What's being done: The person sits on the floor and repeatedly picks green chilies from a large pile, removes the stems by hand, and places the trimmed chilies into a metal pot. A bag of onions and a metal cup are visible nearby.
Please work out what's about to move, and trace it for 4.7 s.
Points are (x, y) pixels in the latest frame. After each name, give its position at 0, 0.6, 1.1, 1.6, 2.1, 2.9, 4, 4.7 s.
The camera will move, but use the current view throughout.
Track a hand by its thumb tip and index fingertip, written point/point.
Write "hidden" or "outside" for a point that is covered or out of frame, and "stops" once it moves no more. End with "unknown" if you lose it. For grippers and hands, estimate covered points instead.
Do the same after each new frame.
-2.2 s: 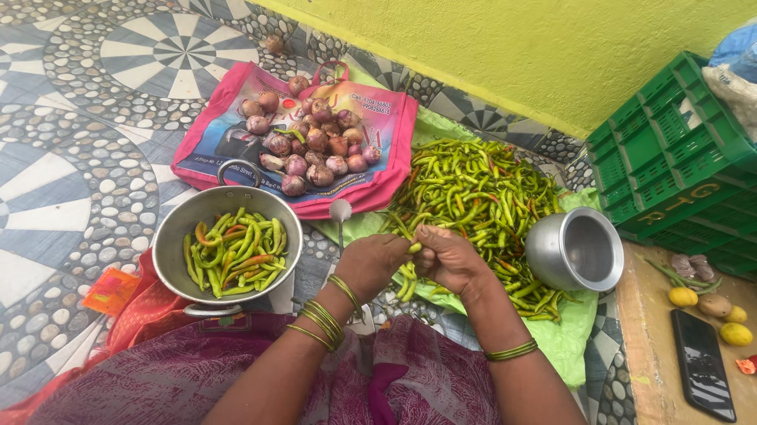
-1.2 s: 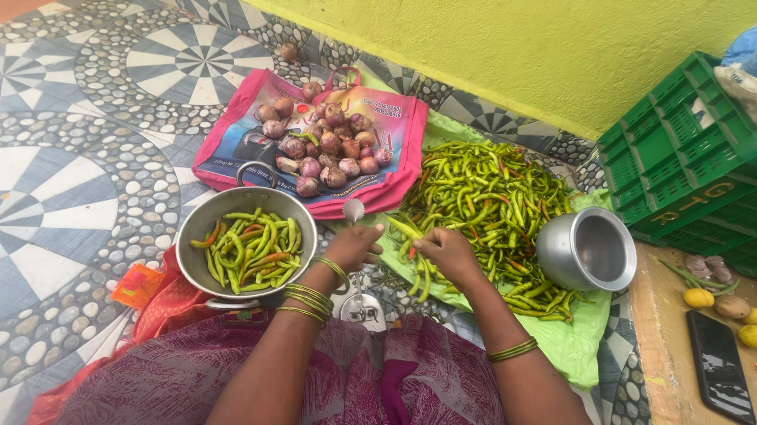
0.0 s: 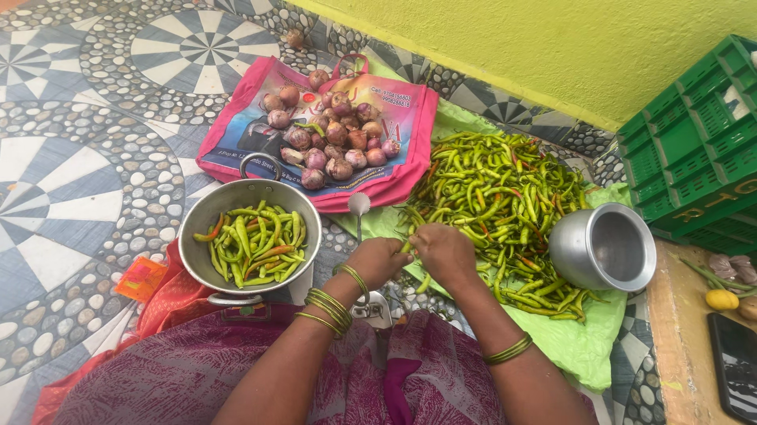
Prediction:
green chili: (408, 246) (347, 238) (301, 231) stops
green chili: hidden hidden hidden (392, 222) (408, 218) hidden hidden hidden
left hand: (412, 256)/(400, 263) (322, 215)/(294, 200) (407, 259)/(403, 244) (381, 204)/(389, 214) (417, 230)/(407, 231) (429, 250)/(422, 235) (321, 200)/(321, 210) (414, 243)/(414, 261)
right hand: (411, 239)/(419, 241) (421, 260)/(425, 249) (427, 240)/(432, 236) (401, 238)/(399, 242) (404, 243)/(406, 242) (441, 209)/(434, 227) (416, 264)/(410, 260) (414, 223)/(428, 230)

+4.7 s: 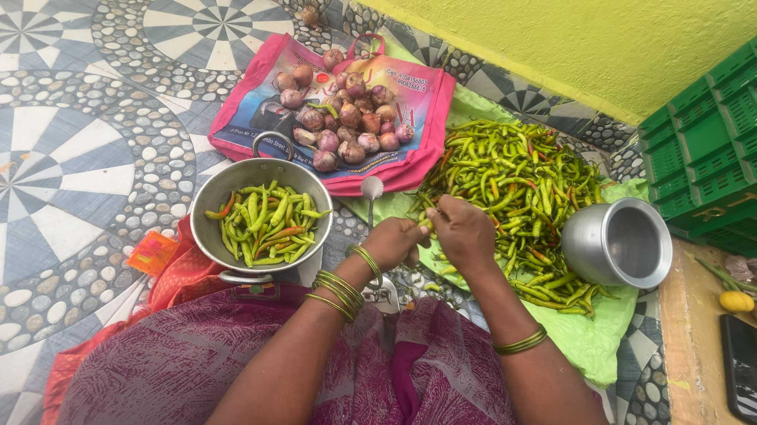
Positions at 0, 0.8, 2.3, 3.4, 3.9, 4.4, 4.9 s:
green chili: hidden hidden hidden hidden hidden (425, 209) (402, 217)
left hand: (428, 231)/(426, 249) (353, 182)/(356, 189) (269, 179)/(311, 177) (401, 239)/(407, 245) (306, 178)/(313, 192) (410, 211)/(395, 182) (411, 237)/(401, 244)
right hand: (428, 211)/(442, 218) (424, 262)/(429, 256) (437, 247)/(437, 248) (408, 223)/(413, 223) (436, 249)/(438, 245) (439, 203)/(434, 203) (410, 224)/(417, 227)

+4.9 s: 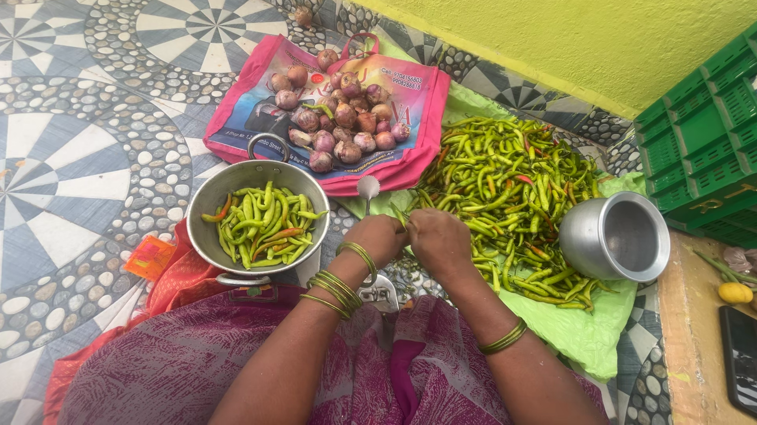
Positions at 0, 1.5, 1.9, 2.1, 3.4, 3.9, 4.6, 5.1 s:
curved green chili: hidden (431, 215) (420, 222) (412, 214) hidden hidden hidden hidden
green chili: hidden hidden hidden hidden (427, 202) (393, 201) (407, 224) (397, 242)
left hand: (410, 237)/(400, 244) (434, 241)/(428, 227) (435, 243)/(421, 236) (429, 231)/(403, 235) (406, 213)/(413, 221) (398, 207)/(404, 198) (409, 232)/(409, 227) (397, 253)/(390, 233)
right hand: (409, 224)/(415, 227) (422, 221)/(417, 222) (425, 232)/(425, 229) (416, 232)/(410, 227) (441, 203)/(444, 203) (411, 216)/(417, 214) (417, 218)/(423, 220) (406, 246)/(403, 239)

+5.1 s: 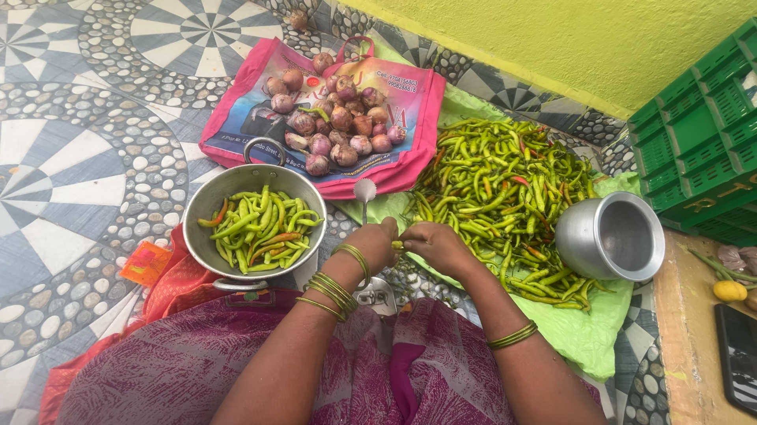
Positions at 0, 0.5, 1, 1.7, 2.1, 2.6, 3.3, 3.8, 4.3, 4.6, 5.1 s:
metal cutter with round scraper head: (364, 215) (364, 215) (364, 215) (364, 215) (365, 200) (379, 293) (394, 336) stops
green chili: hidden hidden hidden hidden hidden hidden (400, 221) (400, 225) (394, 232) (397, 234) (393, 242)
left hand: (396, 255)/(388, 235) (386, 269)/(377, 244) (304, 198)/(284, 186) (401, 240)/(384, 220) (392, 230)/(373, 206) (407, 246)/(407, 265) (397, 229)/(393, 227) (395, 236)/(393, 234) (396, 238)/(388, 236) (395, 244)/(389, 242) (391, 251)/(384, 253)
right hand: (405, 248)/(402, 241) (396, 246)/(402, 249) (412, 264)/(401, 231) (435, 245)/(438, 231) (444, 238)/(445, 236) (437, 242)/(442, 239) (404, 219)/(403, 213) (406, 214)/(407, 229) (394, 230)/(409, 231) (395, 241)/(406, 229) (394, 247)/(405, 240)

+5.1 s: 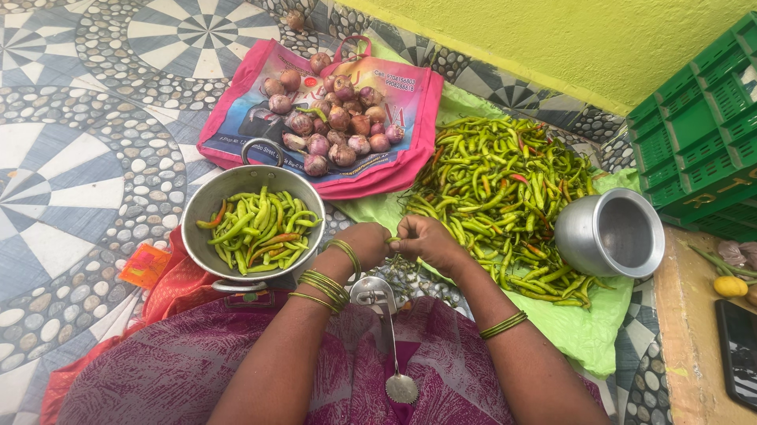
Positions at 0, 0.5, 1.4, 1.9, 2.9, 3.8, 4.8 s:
green chili: (392, 241) (368, 204) hidden hidden hidden hidden hidden
left hand: (390, 250)/(383, 252) (376, 210)/(379, 220) (399, 240)/(396, 239) (393, 229)/(381, 232) (398, 256)/(390, 242) (391, 208)/(373, 209) (395, 219)/(390, 215)
right hand: (392, 246)/(403, 239) (396, 252)/(412, 245) (404, 216)/(401, 220) (400, 221)/(405, 221) (428, 242)/(422, 242) (395, 213)/(402, 195) (405, 202)/(405, 211)

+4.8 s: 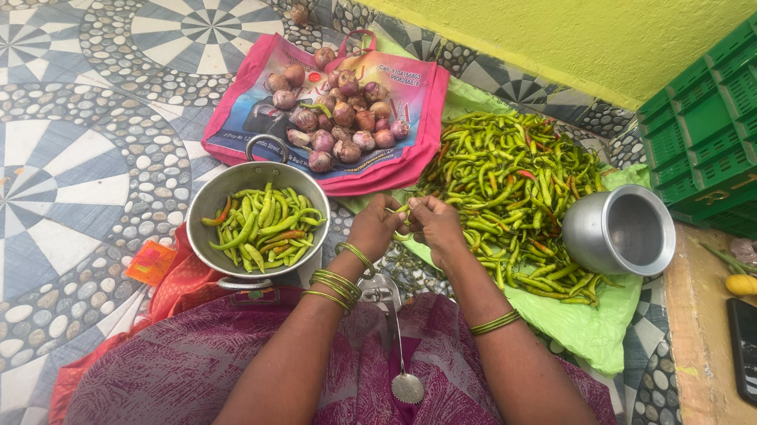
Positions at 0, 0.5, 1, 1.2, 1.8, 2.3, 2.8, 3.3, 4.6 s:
green chili: (402, 210) (384, 204) hidden hidden hidden hidden hidden hidden hidden
left hand: (402, 216)/(397, 212) (380, 209)/(389, 211) (336, 192)/(324, 204) (358, 202)/(365, 218) (390, 229)/(393, 228) (246, 186)/(267, 202) (348, 195)/(345, 194) (356, 199)/(353, 199) (257, 184)/(286, 188)
right hand: (411, 200)/(412, 208) (406, 233)/(406, 235) (401, 239)/(404, 231) (421, 209)/(425, 205) (392, 219)/(396, 218) (439, 225)/(436, 219) (438, 224)/(436, 222) (432, 232)/(435, 223) (403, 242)/(405, 227)

